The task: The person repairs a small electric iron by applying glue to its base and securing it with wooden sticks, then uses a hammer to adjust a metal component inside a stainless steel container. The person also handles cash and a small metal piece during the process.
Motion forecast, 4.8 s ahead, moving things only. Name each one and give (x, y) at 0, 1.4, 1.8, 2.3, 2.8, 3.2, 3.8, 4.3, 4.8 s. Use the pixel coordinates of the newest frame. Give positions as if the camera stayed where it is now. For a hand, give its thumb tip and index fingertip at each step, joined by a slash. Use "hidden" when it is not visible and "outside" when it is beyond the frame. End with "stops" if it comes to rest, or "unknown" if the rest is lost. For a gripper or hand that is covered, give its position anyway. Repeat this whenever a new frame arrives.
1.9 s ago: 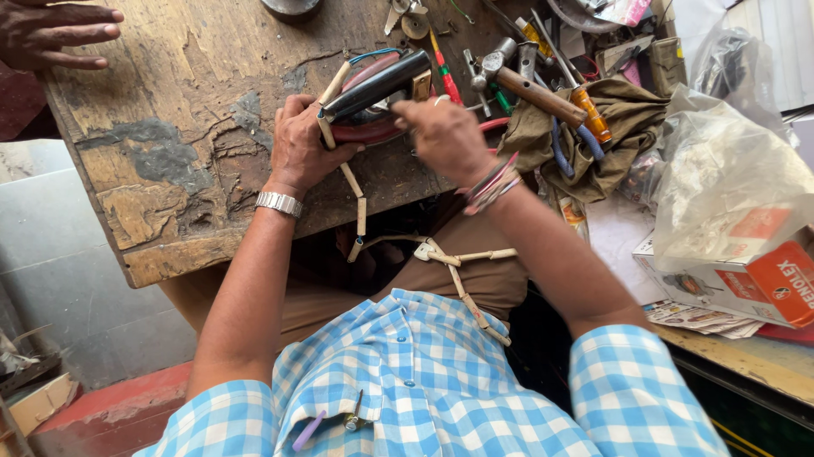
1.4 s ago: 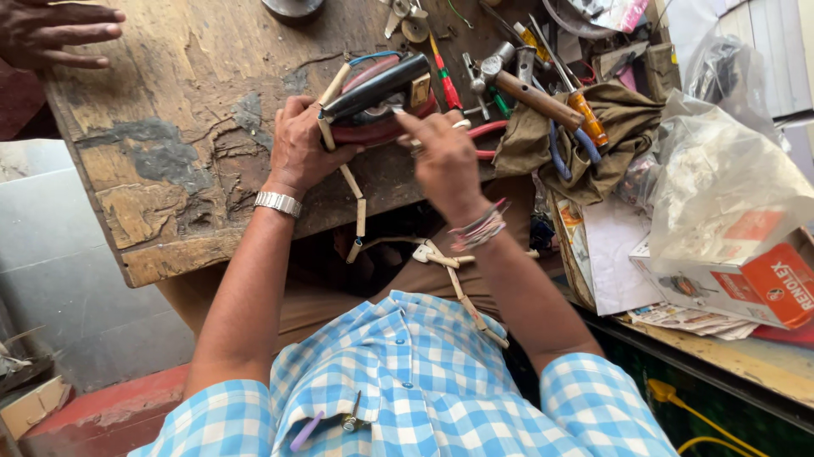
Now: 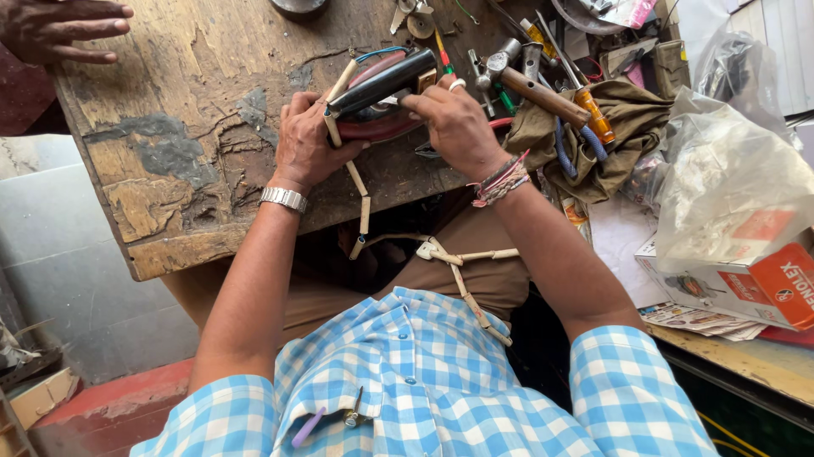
small steel spanner: (397, 99) (399, 97) (380, 109) (426, 153) (446, 117) (395, 103) (400, 95) (398, 98) (396, 101)
left hand: (361, 146)/(348, 95) (362, 148)/(346, 85) (363, 145)/(346, 91) (235, 96)/(241, 84) (351, 148)/(334, 85) (360, 142)/(344, 85) stops
right hand: (416, 110)/(404, 99) (424, 112)/(408, 102) (376, 130)/(380, 128) (435, 157)/(431, 144) (458, 136)/(458, 115) (419, 115)/(403, 100) (426, 98)/(408, 94) (381, 120)/(383, 117) (419, 112)/(407, 101)

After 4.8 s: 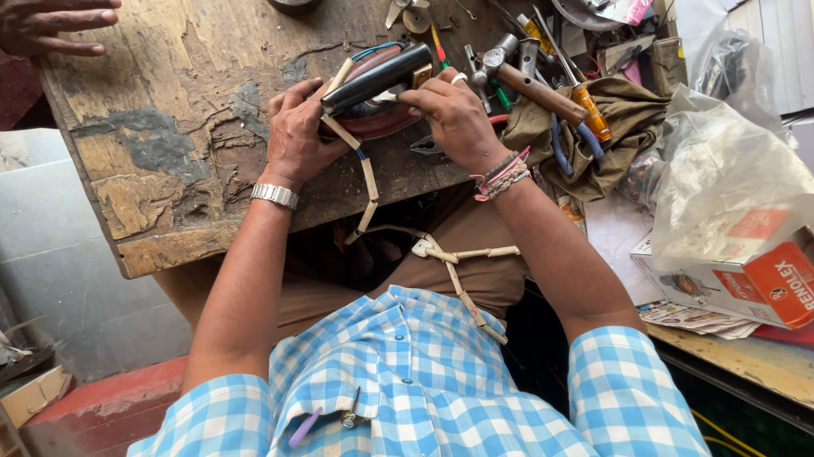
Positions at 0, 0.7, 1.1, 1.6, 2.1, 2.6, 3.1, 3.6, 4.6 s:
right hand: (414, 108)/(402, 96) (376, 121)/(383, 118) (406, 125)/(401, 106) (420, 102)/(403, 95) (412, 98)/(401, 95) (398, 118)/(397, 104) (423, 104)/(401, 98) (432, 93)/(403, 87) (427, 95)/(403, 85)

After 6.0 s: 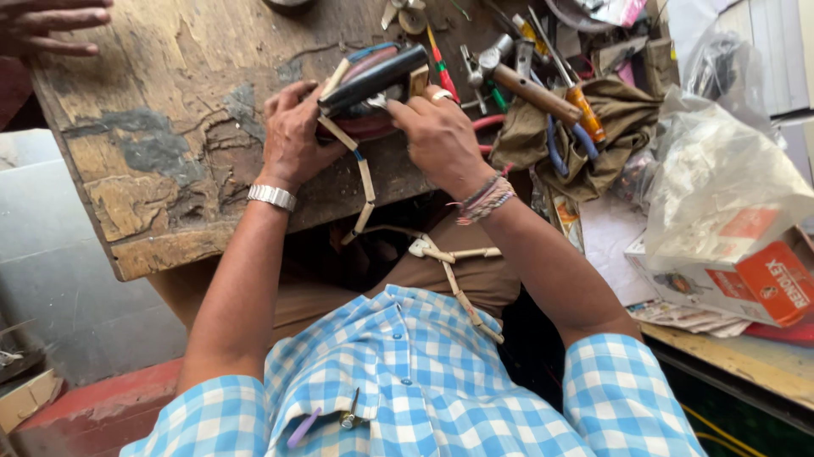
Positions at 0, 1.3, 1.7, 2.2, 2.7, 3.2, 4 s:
small red electric iron with black handle: (371, 91) (377, 86) (377, 85) (377, 85) (385, 87) (390, 94) (372, 100)
small steel spanner: (380, 103) (378, 102) (373, 104) (366, 105) (451, 84) (538, 62) (549, 68)
left hand: (351, 140)/(333, 80) (357, 133)/(339, 75) (351, 131)/(336, 71) (343, 126)/(331, 71) (350, 135)/(340, 85) (347, 88)/(347, 60) (382, 92)/(355, 75)
right hand: (407, 120)/(390, 101) (386, 123)/(386, 105) (377, 133)/(379, 105) (363, 131)/(371, 111) (365, 140)/(369, 145) (542, 79)/(555, 57) (447, 256)/(453, 228)

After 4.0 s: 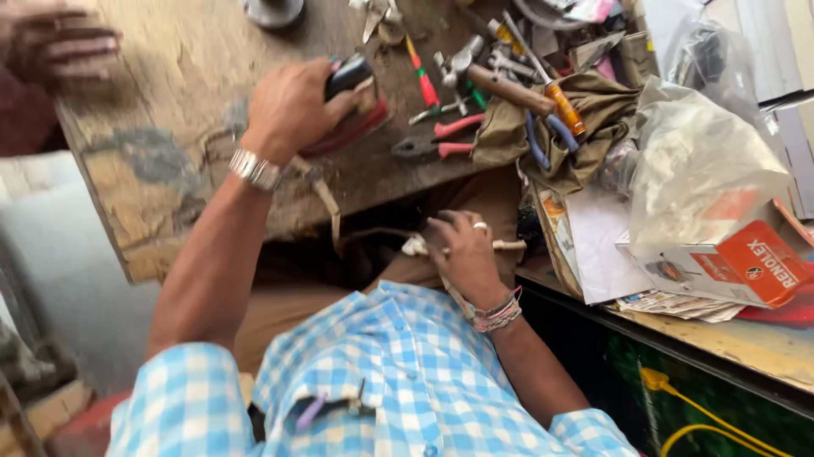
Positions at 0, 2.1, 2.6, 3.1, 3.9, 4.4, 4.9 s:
small red electric iron with black handle: (343, 104) (184, 70) stops
left hand: (350, 96)/(326, 82) (287, 98)/(248, 66) (358, 174)/(335, 138) (361, 126)/(357, 100) (321, 191)/(299, 193) outside unknown
right hand: (426, 248)/(429, 221) (504, 443)/(503, 417) outside/(559, 440) (324, 288)/(320, 226) (372, 254)/(363, 230) (434, 236)/(431, 220) (423, 236)/(422, 224)

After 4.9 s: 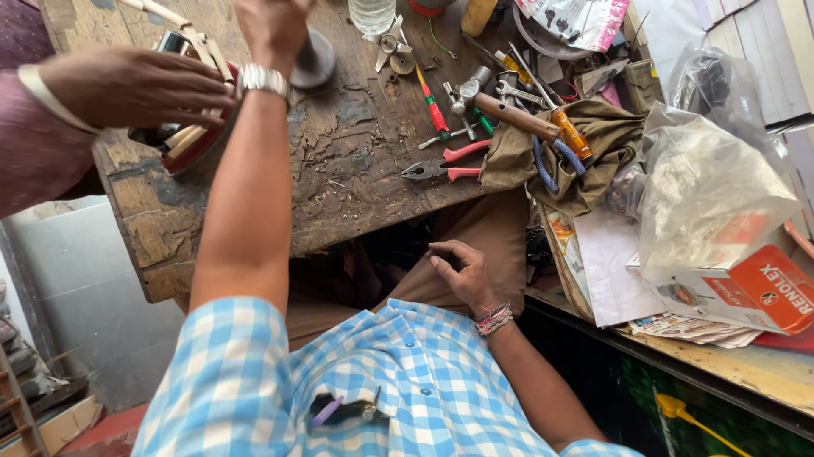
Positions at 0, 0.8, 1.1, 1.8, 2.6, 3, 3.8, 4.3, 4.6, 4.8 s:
olive-brown cloth rag: (563, 155) (563, 155) (563, 155) (551, 158) (542, 158) (545, 152) (554, 152) (572, 150) (563, 149) (563, 149)
orange-handled screwdriver: (561, 121) (561, 121) (561, 121) (585, 110) (623, 101) stops
right hand: (433, 259)/(432, 247) (474, 244)/(479, 225) (507, 188)/(498, 158) (600, 107)/(602, 95) (582, 165)/(603, 145) (549, 181)/(577, 134) (562, 183)/(590, 141) (600, 129)/(612, 121) (598, 46)/(594, 53) (592, 47)/(586, 48)

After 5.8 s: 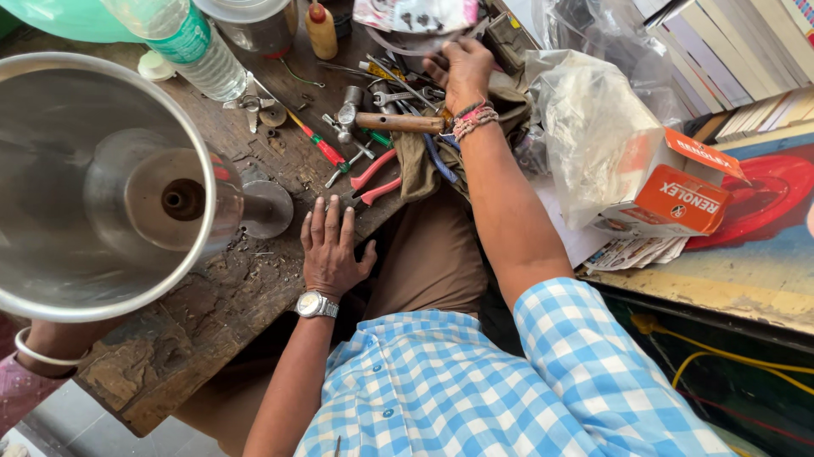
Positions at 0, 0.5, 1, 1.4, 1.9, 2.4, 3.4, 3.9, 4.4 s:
olive-brown cloth rag: (430, 160) (430, 160) (443, 160) (437, 155) (463, 110) (469, 87) (488, 80) stops
blue-handled pliers: (440, 154) (440, 154) (440, 154) (440, 154) (444, 103) (416, 87) (435, 76) stops
orange-handled screwdriver: (441, 112) (441, 112) (441, 112) (441, 112) (437, 79) (427, 69) stops
wooden-handled hammer: (392, 122) (392, 122) (392, 122) (392, 122) (392, 122) (392, 122) (392, 122) (392, 122) (373, 121)
right hand: (445, 38)/(447, 32) (491, 154)/(482, 126) (462, 198)/(471, 154) (466, 173)/(452, 154) (482, 114)/(474, 103) (476, 84)/(477, 90) (479, 182)/(484, 169) (444, 174)/(442, 162) (390, 122)/(387, 117)

